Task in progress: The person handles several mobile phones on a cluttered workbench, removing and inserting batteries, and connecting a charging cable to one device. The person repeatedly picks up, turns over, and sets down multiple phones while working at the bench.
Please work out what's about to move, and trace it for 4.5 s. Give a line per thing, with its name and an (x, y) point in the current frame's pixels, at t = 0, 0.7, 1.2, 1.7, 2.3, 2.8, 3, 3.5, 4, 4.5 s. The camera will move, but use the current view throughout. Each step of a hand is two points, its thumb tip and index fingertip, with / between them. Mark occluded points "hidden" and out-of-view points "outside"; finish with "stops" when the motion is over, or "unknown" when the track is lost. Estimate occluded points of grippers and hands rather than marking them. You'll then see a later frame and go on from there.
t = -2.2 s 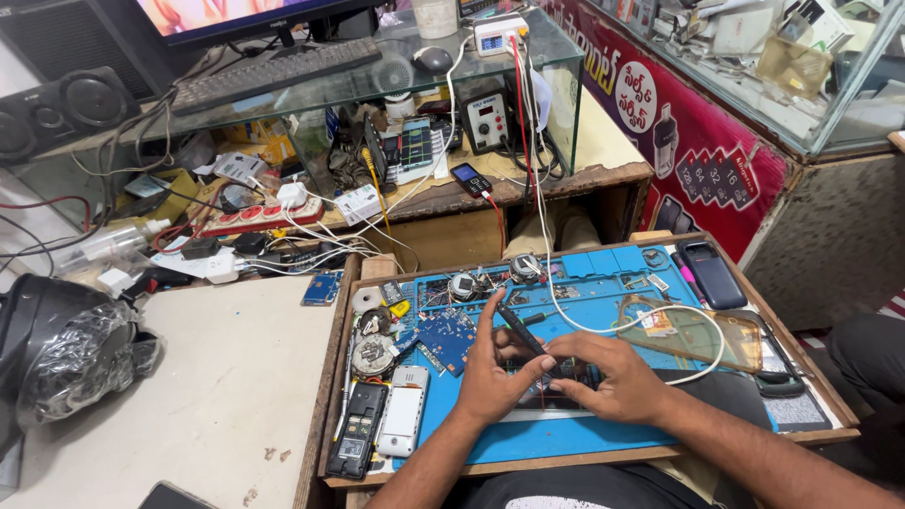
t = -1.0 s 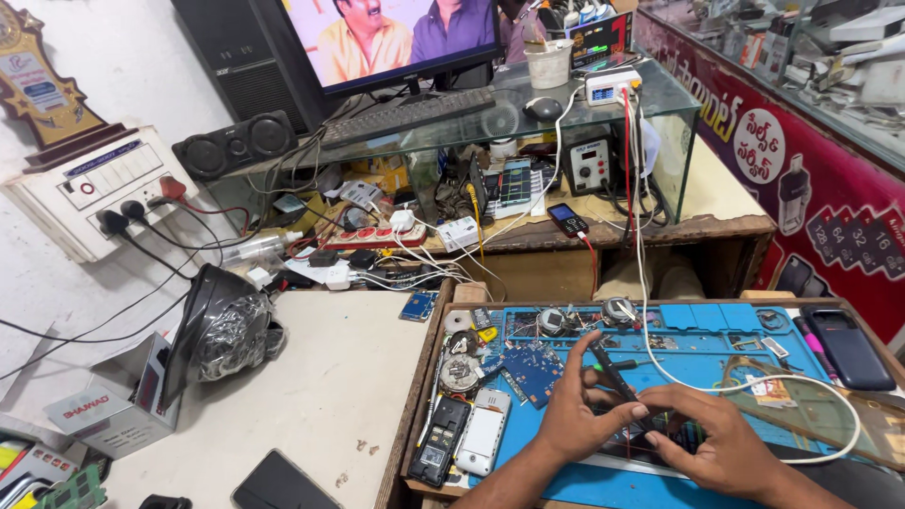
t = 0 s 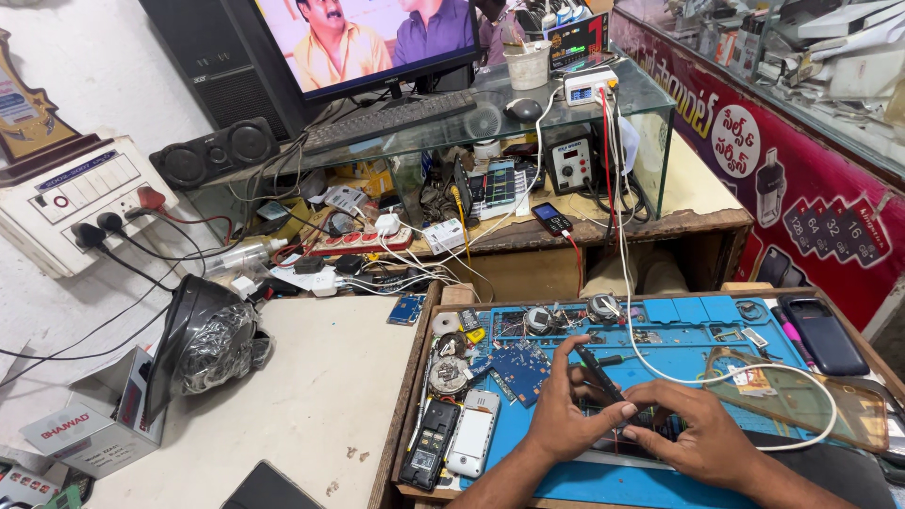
black keypad phone: (604, 383) (607, 383) (607, 391) (605, 389) (628, 383) (625, 384) (623, 384) (633, 383) (618, 391) (622, 402)
left hand: (630, 410)/(588, 337) (631, 412)/(589, 335) (615, 395)/(591, 342) (610, 387)/(584, 354) (617, 394)/(609, 372) (618, 395)/(611, 376) (616, 396)/(612, 377) (619, 402)/(613, 383) (618, 395)/(609, 375) (624, 403)/(613, 385)
right hand: (632, 435)/(629, 404) (632, 436)/(627, 405) (641, 412)/(635, 371) (636, 408)/(631, 385) (652, 393)/(655, 376) (650, 397)/(654, 359) (650, 398)/(659, 346) (654, 398)/(663, 368) (649, 406)/(653, 384) (644, 418)/(646, 396)

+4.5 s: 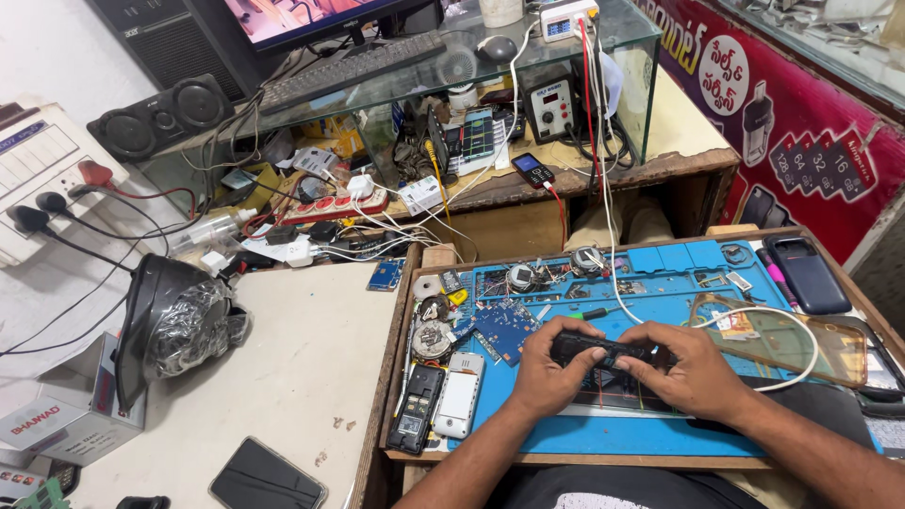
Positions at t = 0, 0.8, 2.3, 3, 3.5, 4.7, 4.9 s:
black keypad phone: (601, 352) (605, 355) (602, 372) stops
left hand: (602, 353)/(592, 336) (604, 356)/(594, 341) (603, 360)/(598, 348) (603, 357)/(595, 347) (603, 357)/(597, 346) (602, 359)/(593, 343) (605, 372)/(594, 322)
right hand: (622, 366)/(624, 345) (623, 364)/(624, 349) (620, 373)/(627, 365) (618, 371)/(619, 360) stops

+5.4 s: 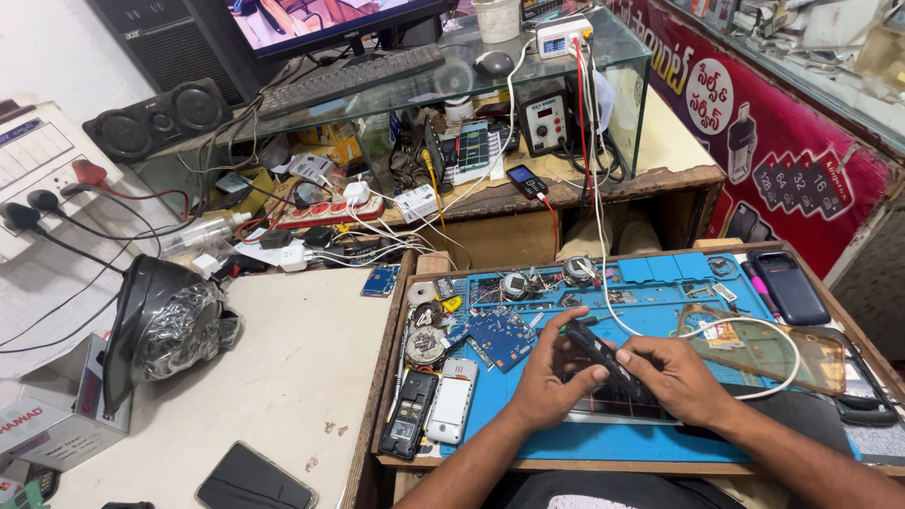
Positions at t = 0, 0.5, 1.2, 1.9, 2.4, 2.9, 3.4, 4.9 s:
black keypad phone: (602, 358) (591, 351) (594, 350) (595, 353) (596, 352) (590, 348) (589, 349) (590, 333)
left hand: (603, 374)/(584, 312) (586, 353)/(566, 306) (595, 357)/(582, 348) (599, 363)/(583, 351) (600, 363)/(583, 352) (590, 354)/(579, 344) (590, 354)/(578, 346) (571, 338)/(556, 292)
right hand: (622, 357)/(618, 370) (628, 372)/(615, 350) (632, 356)/(639, 332) (633, 356)/(643, 335) (634, 353)/(643, 341) (636, 350)/(629, 332) (628, 361)/(622, 337) (633, 374)/(619, 350)

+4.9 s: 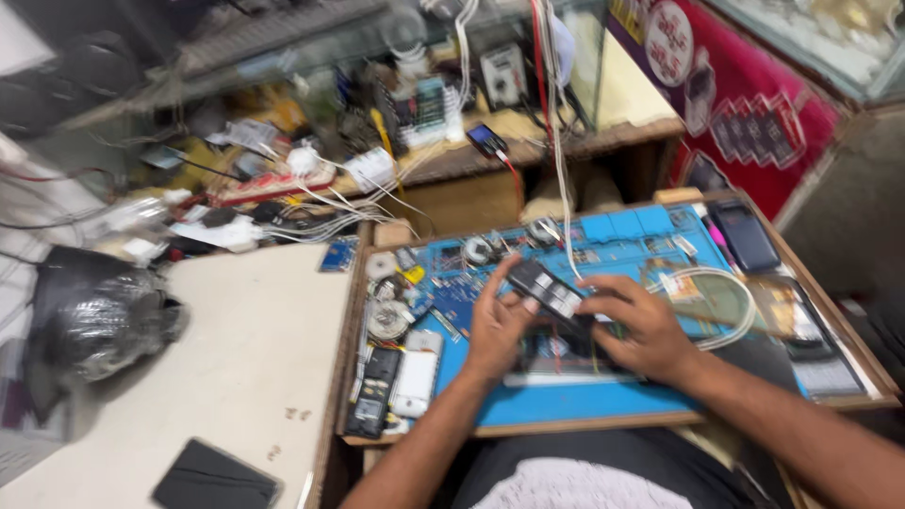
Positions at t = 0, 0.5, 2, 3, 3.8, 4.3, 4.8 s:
black keypad phone: (552, 296) (544, 298) (547, 309) (514, 312) (508, 310) (521, 317) (524, 319)
yellowed transparent phone case: (718, 304) (718, 304) (718, 304) (718, 304) (704, 281) (669, 232) (657, 240)
left hand: (534, 302)/(517, 256) (528, 299)/(516, 255) (519, 295)/(522, 265) (495, 285)/(498, 260) (490, 281)/(499, 260) (508, 285)/(515, 266) (514, 288)/(521, 270)
right hand: (596, 333)/(581, 311) (582, 340)/(567, 317) (576, 359)/(566, 329) (636, 268)/(628, 242) (691, 315)/(663, 255) (666, 264)/(616, 218) (699, 248)/(690, 224)

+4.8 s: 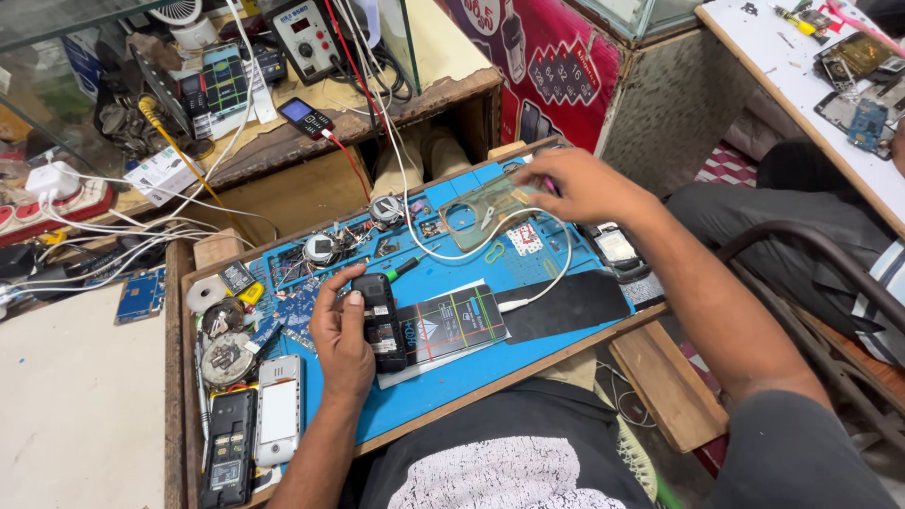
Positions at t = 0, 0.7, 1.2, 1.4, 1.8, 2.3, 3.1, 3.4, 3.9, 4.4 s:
black keypad phone: (379, 322) (379, 323) (385, 324) (389, 328) (391, 329) (415, 349) (422, 351) (407, 345) (408, 338) (421, 336)
left hand: (359, 293)/(363, 270) (360, 293)/(364, 270) (366, 297)/(367, 273) (371, 299)/(371, 274) (372, 301)/(376, 276) (395, 320)/(401, 295) (412, 338)/(416, 310) (401, 326)/(404, 297) (416, 332)/(415, 298) (433, 339)/(429, 294)
right hand: (530, 205)/(518, 184) (562, 226)/(551, 216) (566, 229)/(564, 215) (563, 231)/(564, 218) (562, 237)/(567, 227) (571, 227)/(570, 208) (471, 361)/(430, 299) (452, 284)/(423, 244) (396, 224)/(399, 215) (402, 223)/(403, 216)

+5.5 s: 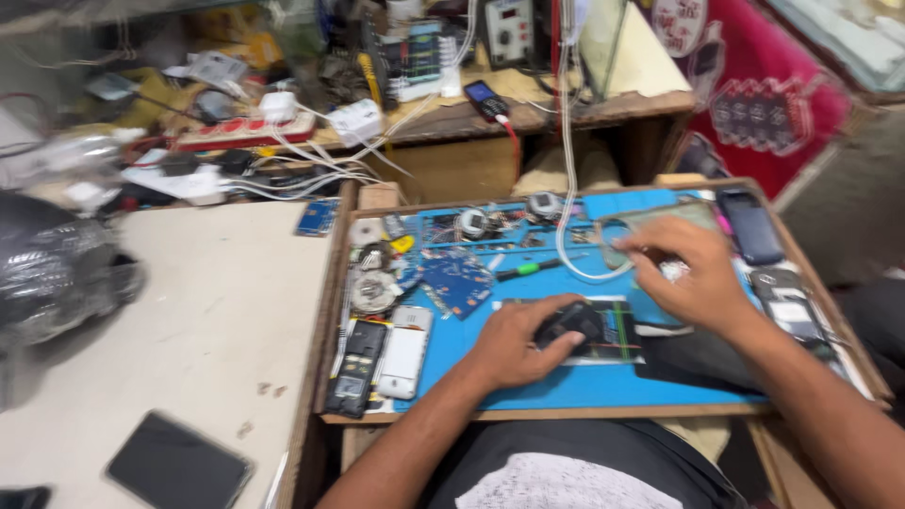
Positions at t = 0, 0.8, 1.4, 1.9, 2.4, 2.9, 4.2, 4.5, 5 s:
small metal pry tool: (615, 245) (605, 281) (602, 292) (591, 294) (589, 295) hidden (582, 298) stops
left hand: (577, 339)/(582, 297) (567, 315)/(570, 290) (569, 312)/(573, 283) (571, 318)/(576, 289) stops
right hand: (636, 257)/(622, 239) (610, 287)/(606, 276) (612, 293)/(606, 285) (602, 304)/(598, 295) (601, 304)/(597, 297) unknown

